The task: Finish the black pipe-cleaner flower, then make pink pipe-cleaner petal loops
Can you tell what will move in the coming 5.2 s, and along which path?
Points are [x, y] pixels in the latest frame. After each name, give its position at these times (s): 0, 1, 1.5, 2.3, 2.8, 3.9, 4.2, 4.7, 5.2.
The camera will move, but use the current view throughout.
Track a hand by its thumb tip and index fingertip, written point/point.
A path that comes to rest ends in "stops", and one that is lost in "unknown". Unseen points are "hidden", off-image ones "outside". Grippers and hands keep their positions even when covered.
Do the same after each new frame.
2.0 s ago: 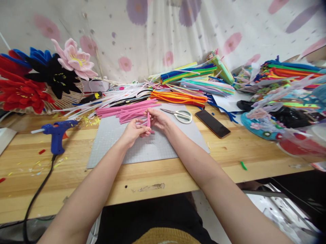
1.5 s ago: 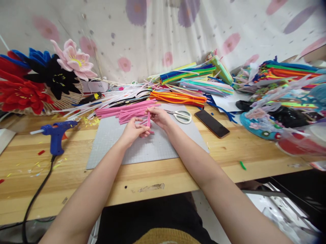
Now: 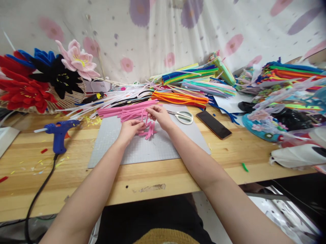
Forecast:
pink pipe cleaner: [145, 115] [145, 115] [146, 116] [149, 122] [150, 122] [144, 127] stops
left hand: [147, 123]/[145, 124] [144, 124]/[146, 124] [149, 126]/[147, 126] [151, 130]/[153, 128] [153, 130]/[154, 129] [141, 123]/[139, 121] [142, 123]/[143, 119] [134, 119]/[135, 119] [135, 115]/[138, 114]
right hand: [145, 108]/[148, 112] [146, 107]/[149, 112] [149, 108]/[146, 110] [146, 111]/[148, 112] [144, 111]/[151, 112] [179, 115]/[178, 113] [178, 115]/[177, 113] [177, 112]/[174, 109] [151, 110]/[152, 113]

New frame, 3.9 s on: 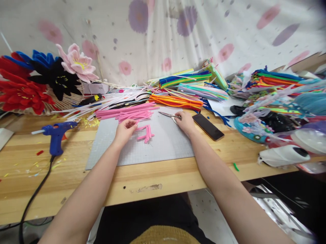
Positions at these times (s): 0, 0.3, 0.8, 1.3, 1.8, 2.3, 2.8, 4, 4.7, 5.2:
pink pipe cleaner: hidden hidden hidden [142, 117] [134, 117] [135, 119] [136, 121] [146, 122] stops
left hand: [139, 125]/[137, 124] [140, 125]/[141, 121] [132, 121]/[133, 121] [134, 118]/[136, 116] [135, 120]/[135, 119] [140, 125]/[140, 124] [143, 128]/[142, 126] [147, 128]/[141, 123] [148, 129]/[141, 124] [152, 130]/[142, 123]
right hand: [175, 118]/[175, 116] [175, 118]/[174, 116] [173, 115]/[171, 112] [149, 112]/[150, 115] [137, 121]/[139, 124] [138, 123]/[137, 122] [138, 121]/[140, 121] unknown

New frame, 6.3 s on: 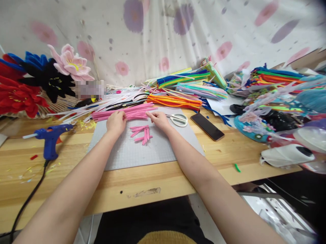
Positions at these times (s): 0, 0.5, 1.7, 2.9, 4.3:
pink pipe cleaner: [137, 119] [139, 118] [137, 114] [146, 122] [146, 122]
left hand: [125, 118]/[126, 118] [133, 114]/[132, 114] [143, 125]/[144, 125] [150, 129]/[148, 134] [147, 129]/[145, 132]
right hand: [146, 112]/[153, 122] [144, 114]/[144, 114] [138, 115]/[143, 117] [145, 112]/[144, 114] [147, 112]/[150, 112]

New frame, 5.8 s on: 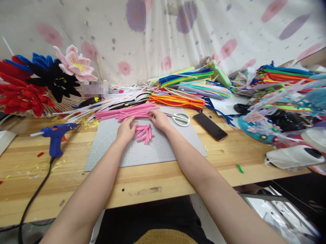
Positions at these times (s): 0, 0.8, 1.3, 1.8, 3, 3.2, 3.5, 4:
pink pipe cleaner: [142, 117] [146, 111] [137, 107] [136, 112] [141, 110] [141, 111] [141, 113] [139, 114]
left hand: [136, 123]/[137, 116] [135, 121]/[137, 120] [134, 118]/[133, 119] [138, 121]/[136, 122] [144, 122]/[144, 122] [144, 124]/[143, 124] stops
right hand: [151, 117]/[147, 114] [163, 104]/[160, 104] [145, 115]/[146, 117] [140, 122]/[143, 124] [139, 121]/[144, 125] [140, 120]/[145, 120] [142, 119]/[146, 119] [139, 119]/[144, 119]

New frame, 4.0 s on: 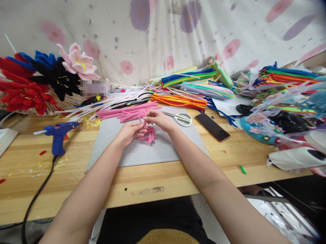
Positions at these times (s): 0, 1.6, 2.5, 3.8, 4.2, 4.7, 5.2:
pink pipe cleaner: [142, 114] [150, 122] [147, 124] [143, 123] [143, 123] hidden hidden
pink pipe cleaner: hidden hidden hidden [148, 101] [152, 104] [146, 117] [145, 119]
left hand: [146, 125]/[147, 125] [152, 128]/[151, 130] [145, 128]/[145, 124] [132, 100]/[133, 100] [146, 106]/[146, 107] [147, 122]/[148, 124] [150, 126]/[150, 128]
right hand: [142, 119]/[147, 119] [147, 112]/[148, 114] [149, 120]/[151, 119] [161, 106]/[161, 104] [156, 109]/[158, 112] [146, 123]/[148, 124] [144, 122]/[149, 124]

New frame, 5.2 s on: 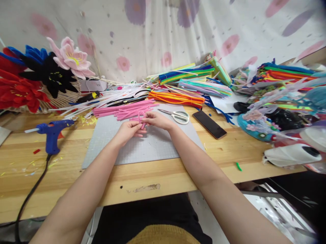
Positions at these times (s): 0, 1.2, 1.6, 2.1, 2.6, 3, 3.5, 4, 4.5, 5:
left hand: [146, 124]/[146, 126] [150, 132]/[148, 130] [148, 127]/[147, 128] [147, 128]/[146, 125] [147, 124]/[145, 120] [150, 124]/[139, 119] [150, 127]/[142, 120] [150, 125]/[142, 120] [147, 125]/[140, 121] [148, 124]/[141, 122]
right hand: [140, 120]/[145, 122] [144, 115]/[143, 115] [141, 120]/[144, 118] [147, 115]/[149, 117] [145, 109]/[145, 113] [144, 108]/[146, 110] [144, 111]/[143, 112] [144, 109]/[145, 111] [146, 110]/[147, 113] [145, 109]/[150, 112]

